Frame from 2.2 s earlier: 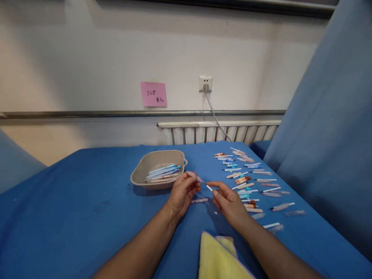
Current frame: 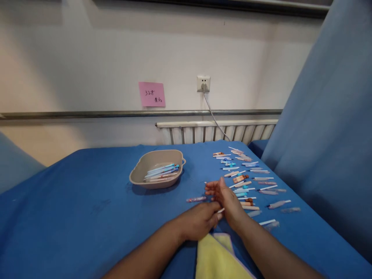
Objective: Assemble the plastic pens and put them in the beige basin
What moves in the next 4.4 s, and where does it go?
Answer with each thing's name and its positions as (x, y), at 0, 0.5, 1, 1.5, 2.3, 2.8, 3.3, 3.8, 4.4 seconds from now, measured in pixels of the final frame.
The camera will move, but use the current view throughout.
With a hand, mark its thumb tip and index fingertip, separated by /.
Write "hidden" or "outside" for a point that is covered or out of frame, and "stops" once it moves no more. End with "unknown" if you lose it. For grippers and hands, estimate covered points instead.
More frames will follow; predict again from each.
white pen refill: (220, 212) (185, 183) (195, 185) (177, 189) (181, 191) (183, 193) (192, 201) (193, 202) (194, 204)
translucent pen front section: (194, 198) (185, 198) (195, 200) (189, 203) (179, 207) (181, 209) (186, 217) (186, 220) (186, 223)
pink patterned pen barrel: (196, 199) (196, 199) (196, 199) (196, 199) (188, 204) (183, 203) (189, 202) (191, 202) (193, 201)
left hand: (224, 218)/(226, 223) (190, 179)/(191, 184) (199, 185)/(201, 191) (181, 191)/(183, 196) (183, 192)/(185, 194) (186, 194)/(188, 197) (195, 203)/(196, 210) (195, 203)/(196, 210) (196, 207)/(197, 213)
right hand: (222, 178)/(207, 187) (197, 204)/(199, 208) (192, 210)/(198, 218) (208, 193)/(205, 193) (205, 204)/(200, 201) (200, 197)/(203, 195) (208, 188)/(206, 192) (209, 188)/(207, 191) (210, 186)/(209, 190)

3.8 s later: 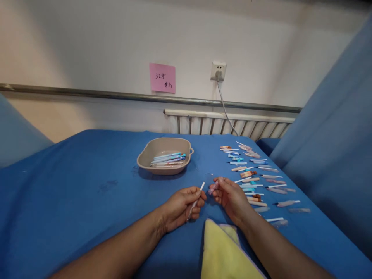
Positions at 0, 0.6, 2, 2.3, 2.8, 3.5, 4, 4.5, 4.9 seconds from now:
white pen refill: (201, 190) (202, 192) (205, 196) (205, 197) hidden hidden hidden hidden hidden
translucent pen front section: (193, 207) (193, 210) (196, 207) (194, 208) (197, 192) (194, 192) (188, 185) (188, 179) (190, 182)
pink patterned pen barrel: (213, 187) (214, 186) (210, 189) (213, 189) (215, 186) (223, 186) (215, 188) (209, 190) (211, 190)
left hand: (203, 192)/(203, 198) (205, 195)/(204, 201) (203, 198)/(206, 197) (203, 204)/(203, 195) (202, 189)/(196, 196) (203, 194)/(196, 194) (198, 184)/(194, 187) (195, 182)/(196, 179) (197, 186)/(194, 175)
right hand: (218, 177)/(215, 181) (220, 177)/(217, 180) (212, 186)/(210, 188) (213, 185)/(213, 189) (216, 183)/(216, 184) (214, 182)/(218, 187) (210, 192)/(207, 191) (206, 190)/(205, 203) (205, 190)/(206, 205)

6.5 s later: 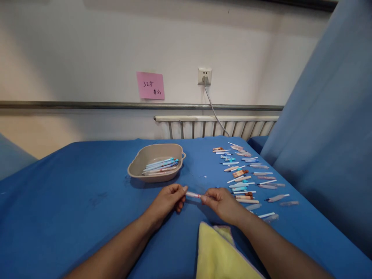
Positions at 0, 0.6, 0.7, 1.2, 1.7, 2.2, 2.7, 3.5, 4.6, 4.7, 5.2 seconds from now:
translucent pen front section: (188, 194) (186, 194) (188, 195) (194, 203) (197, 202) (199, 199) (199, 199) (195, 203) (198, 199) stops
pink patterned pen barrel: (199, 196) (201, 196) (203, 195) (208, 189) (208, 190) (209, 190) (208, 189) (212, 197) (210, 188) (210, 190) (210, 192)
left hand: (189, 187)/(186, 197) (191, 193)/(188, 194) (192, 193)/(188, 196) (200, 206)/(199, 208) (202, 202)/(202, 209) (202, 199)/(201, 210) (203, 198)/(201, 210) (202, 206)/(198, 214) (202, 201)/(199, 211) (202, 201)/(201, 210) (201, 200)/(200, 204)
right hand: (201, 198)/(205, 208) (204, 191)/(207, 202) (206, 186)/(207, 199) (203, 186)/(208, 189) (204, 190)/(203, 191) (202, 193)/(204, 191) (202, 192)/(204, 191) (202, 203)/(200, 204) (201, 193)/(204, 192) (200, 192)/(205, 195) (208, 186)/(213, 192)

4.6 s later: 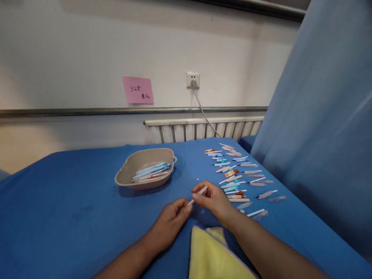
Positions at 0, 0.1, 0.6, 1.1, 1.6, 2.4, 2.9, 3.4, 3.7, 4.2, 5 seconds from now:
white pen refill: hidden hidden hidden hidden hidden (189, 194) (183, 189) (190, 196) (192, 196) stops
translucent pen front section: (189, 204) (189, 205) (189, 204) (186, 210) (185, 212) (182, 202) (182, 202) (183, 203) hidden hidden hidden
pink patterned pen barrel: (201, 192) (201, 194) (201, 196) (200, 199) (201, 200) (212, 183) (192, 212) stops
small white pen plunger: hidden hidden hidden hidden hidden (206, 196) (206, 196) (204, 190) (202, 186) (199, 190) (198, 193)
left hand: (193, 205)/(191, 216) (194, 206)/(193, 216) (192, 205)/(192, 209) (192, 207)/(191, 213) (191, 209)/(191, 214) (187, 199)/(188, 206) (183, 193)/(184, 200) (187, 201)/(190, 206) (189, 201)/(193, 206) (191, 202)/(193, 208) (191, 204)/(193, 211)
right hand: (192, 197)/(195, 197) (190, 196)/(197, 200) (199, 190)/(205, 196) (197, 195)/(203, 199) (196, 199)/(201, 202) (214, 175)/(214, 181) (206, 193)/(207, 196) (208, 195)/(205, 194) (203, 183)/(203, 183) (199, 188)/(200, 188) (198, 190)/(200, 190)

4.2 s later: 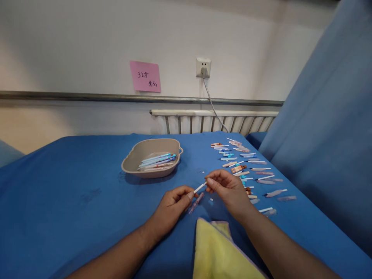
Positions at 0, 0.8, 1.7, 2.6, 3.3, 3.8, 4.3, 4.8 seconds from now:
white pen refill: (199, 188) (199, 189) (190, 180) (198, 188) (198, 188) (199, 189) stops
small white pen plunger: (206, 182) (205, 184) (211, 188) (203, 183) (203, 183) (204, 185) hidden hidden
left hand: (197, 194)/(199, 199) (197, 196)/(198, 202) (189, 184)/(191, 190) (196, 191)/(198, 198) (197, 192)/(197, 200) (197, 194)/(198, 202) stops
right hand: (207, 180)/(208, 180) (205, 181)/(207, 182) (209, 178)/(208, 175) (204, 179)/(206, 181) (206, 183)/(199, 181) (206, 187)/(205, 186) (207, 187)/(205, 187) (209, 187)/(204, 189)

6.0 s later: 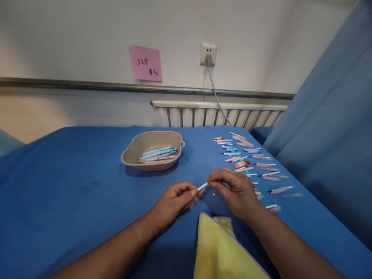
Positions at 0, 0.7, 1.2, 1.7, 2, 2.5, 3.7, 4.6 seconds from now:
white pen refill: (202, 187) (202, 187) (198, 181) (199, 183) (199, 183) (202, 186) stops
tiny white pen end piece: (213, 195) (213, 195) (213, 195) (211, 189) (210, 185) (208, 182) hidden hidden
right hand: (213, 183)/(208, 186) (212, 183)/(209, 185) (217, 186)/(216, 189) (217, 196)/(215, 197) (212, 185)/(211, 187) (209, 178)/(209, 183) (211, 182)/(209, 185) (209, 185)/(207, 188)

